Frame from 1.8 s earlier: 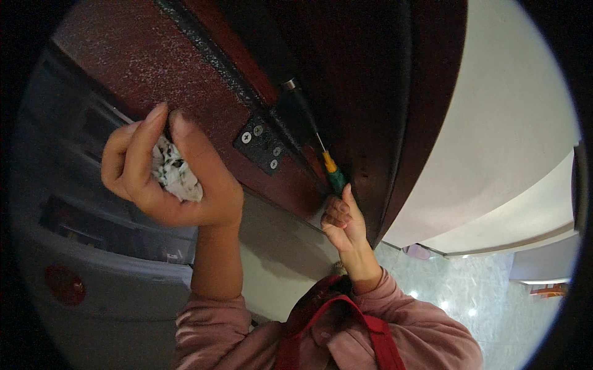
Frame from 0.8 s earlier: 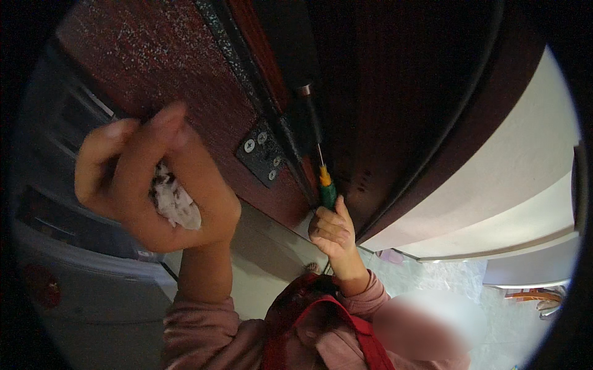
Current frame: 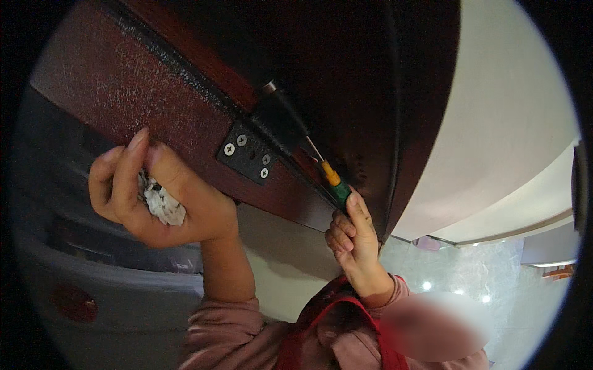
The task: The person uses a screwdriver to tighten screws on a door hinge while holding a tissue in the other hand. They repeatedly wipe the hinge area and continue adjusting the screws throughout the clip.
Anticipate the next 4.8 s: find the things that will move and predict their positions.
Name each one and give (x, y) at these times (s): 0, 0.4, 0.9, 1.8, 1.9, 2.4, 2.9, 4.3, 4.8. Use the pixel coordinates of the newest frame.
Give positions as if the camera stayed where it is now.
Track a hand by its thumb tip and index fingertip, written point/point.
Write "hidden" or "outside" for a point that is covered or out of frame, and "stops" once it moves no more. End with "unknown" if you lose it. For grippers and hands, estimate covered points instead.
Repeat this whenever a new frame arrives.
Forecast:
green and yellow screwdriver: (332, 177) (331, 177) (334, 164) (369, 173) (377, 176) (378, 170) (352, 158) (397, 177) (383, 174)
crumpled white tissue: (162, 201) (267, 263) (335, 187) (359, 183) (363, 182) (370, 184) (356, 170) (369, 190) (363, 188)
left hand: (158, 147)/(139, 135) (282, 193)/(261, 168) (345, 162)/(331, 171) (374, 162)/(370, 181) (381, 161)/(379, 181) (384, 164)/(372, 179) (359, 148)/(346, 170) (391, 166)/(392, 156) (383, 167)/(379, 159)
right hand: (355, 196)/(341, 185) (343, 202)/(343, 184) (337, 192)/(356, 169) (376, 209)/(386, 179) (385, 210)/(394, 181) (375, 203)/(389, 174) (351, 185)/(358, 158) (401, 205)/(407, 179) (389, 198)/(388, 174)

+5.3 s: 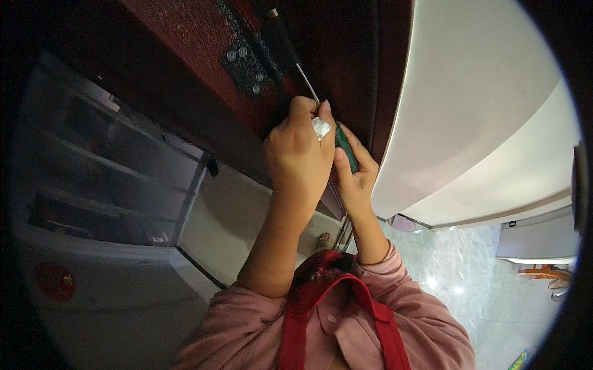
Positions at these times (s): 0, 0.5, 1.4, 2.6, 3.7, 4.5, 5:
green and yellow screwdriver: (333, 125) (341, 138) (409, 215) (404, 215) (404, 221) (359, 164) (328, 130)
crumpled white tissue: (321, 129) (317, 140) (324, 124) (325, 124) (333, 139) (305, 186) (313, 154)
left hand: (327, 106)/(316, 110) (334, 119)/(335, 126) (294, 83)/(292, 74) (298, 78)/(295, 73) (308, 88)/(316, 78) (305, 153)/(321, 153) (332, 134)/(326, 116)
right hand: (331, 148)/(338, 124) (348, 169)/(359, 142) (412, 241)/(413, 219) (409, 243)/(408, 221) (407, 247)/(406, 226) (367, 195)/(371, 173) (354, 150)/(329, 137)

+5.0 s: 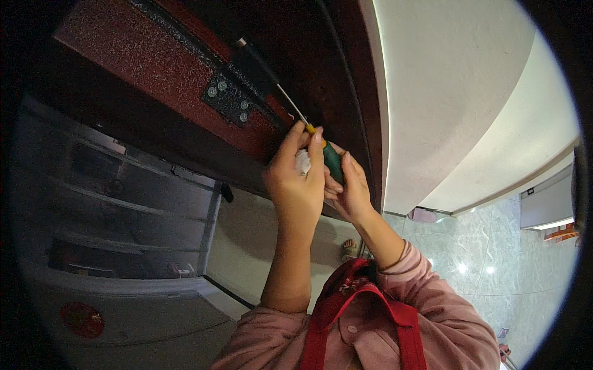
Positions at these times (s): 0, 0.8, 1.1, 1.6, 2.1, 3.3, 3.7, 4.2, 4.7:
green and yellow screwdriver: (315, 135) (301, 127) (301, 128) (322, 143) (329, 147) (298, 128) (300, 130) (310, 132) (338, 139)
crumpled white tissue: (302, 162) (300, 145) (302, 145) (309, 145) (312, 155) (292, 159) (300, 142) (307, 134) (311, 147)
left hand: (317, 138)/(308, 121) (310, 120)/(299, 132) (304, 123)/(296, 138) (317, 125)/(313, 146) (328, 131)/(321, 146) (300, 132)/(293, 123) (299, 119)/(293, 136) (303, 117)/(304, 138) (322, 120)/(336, 143)
right hand: (347, 151)/(320, 142) (324, 141)/(305, 146) (322, 152)/(310, 140) (336, 165)/(337, 150) (348, 165)/(334, 156) (325, 145)/(308, 147) (325, 151)/(310, 153) (336, 155)/(325, 148) (367, 170)/(370, 155)

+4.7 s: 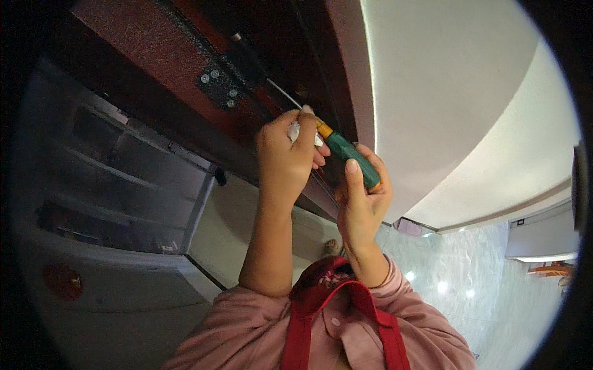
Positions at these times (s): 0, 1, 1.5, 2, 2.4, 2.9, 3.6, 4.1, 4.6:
green and yellow screwdriver: (323, 129) (294, 123) (295, 114) (297, 118) (318, 132) (335, 144) (313, 136) (293, 118) (317, 141)
crumpled white tissue: (296, 133) (292, 136) (297, 133) (296, 128) (302, 137) (304, 156) (293, 152) (288, 137) (289, 154)
left hand: (310, 109)/(321, 133) (296, 114)/(288, 129) (296, 113)/(289, 118) (293, 106)/(288, 123) (310, 113)/(312, 135) (322, 129)/(336, 147) (313, 128)/(316, 142) (294, 115)/(291, 125) (305, 133)/(317, 147)
right hand: (347, 163)/(353, 149) (321, 140)/(313, 161) (319, 137)/(301, 130) (321, 144)/(301, 140) (343, 160)/(336, 147) (363, 178)/(369, 161) (350, 164)/(331, 153) (321, 140)/(305, 146) (349, 166)/(338, 156)

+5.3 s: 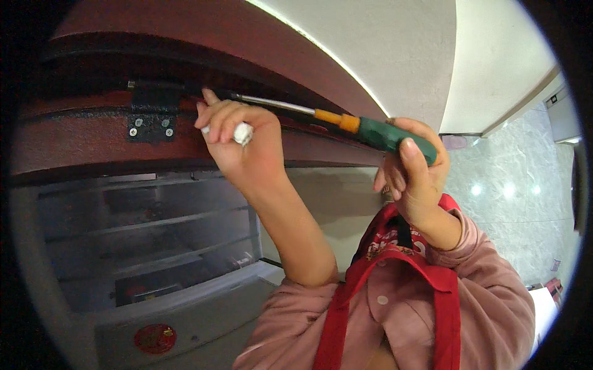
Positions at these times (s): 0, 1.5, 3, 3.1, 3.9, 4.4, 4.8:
green and yellow screwdriver: (343, 121) (366, 117) (292, 100) (279, 102) (259, 101) (250, 97) (267, 101)
crumpled white tissue: (240, 133) (227, 132) (268, 173) (268, 177) (260, 120) (252, 109) (250, 117)
left hand: (196, 108)/(199, 84) (191, 101)/(184, 86) (241, 146)/(256, 136) (245, 142)/(257, 120) (244, 105)/(244, 108) (232, 91)/(243, 110) (239, 90)/(264, 108)
right hand: (403, 138)/(386, 121) (432, 130)/(407, 115) (347, 106)/(328, 104) (332, 106)/(313, 105) (303, 106)/(280, 120) (301, 102)/(317, 137) (315, 101)/(308, 121)

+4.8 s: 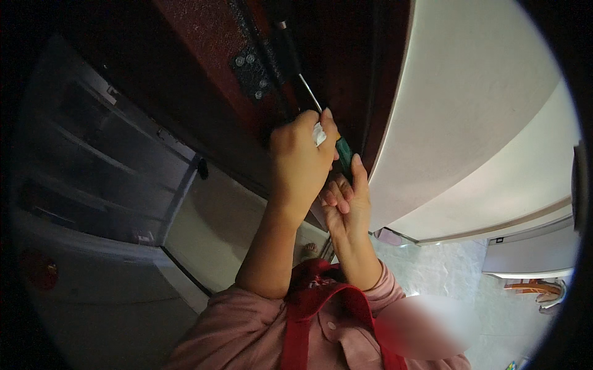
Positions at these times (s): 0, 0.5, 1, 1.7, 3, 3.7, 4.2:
green and yellow screwdriver: (334, 132) (339, 135) (344, 147) (334, 122) (333, 135) (327, 148) (319, 147)
crumpled white tissue: (319, 134) (315, 135) (327, 149) (347, 141) (324, 145) (319, 165) (302, 194)
left hand: (332, 112)/(330, 136) (331, 115)/(336, 140) (345, 129)/(336, 148) (349, 115)/(333, 128) (334, 125)/(334, 145) (333, 144)/(323, 152) (319, 172)/(311, 150)
right hand: (360, 156)/(344, 165) (369, 160)/(357, 150) (368, 169)/(350, 175) (350, 148)/(344, 162) (361, 162)/(347, 168) (346, 174)/(335, 162) (333, 166)/(319, 149)

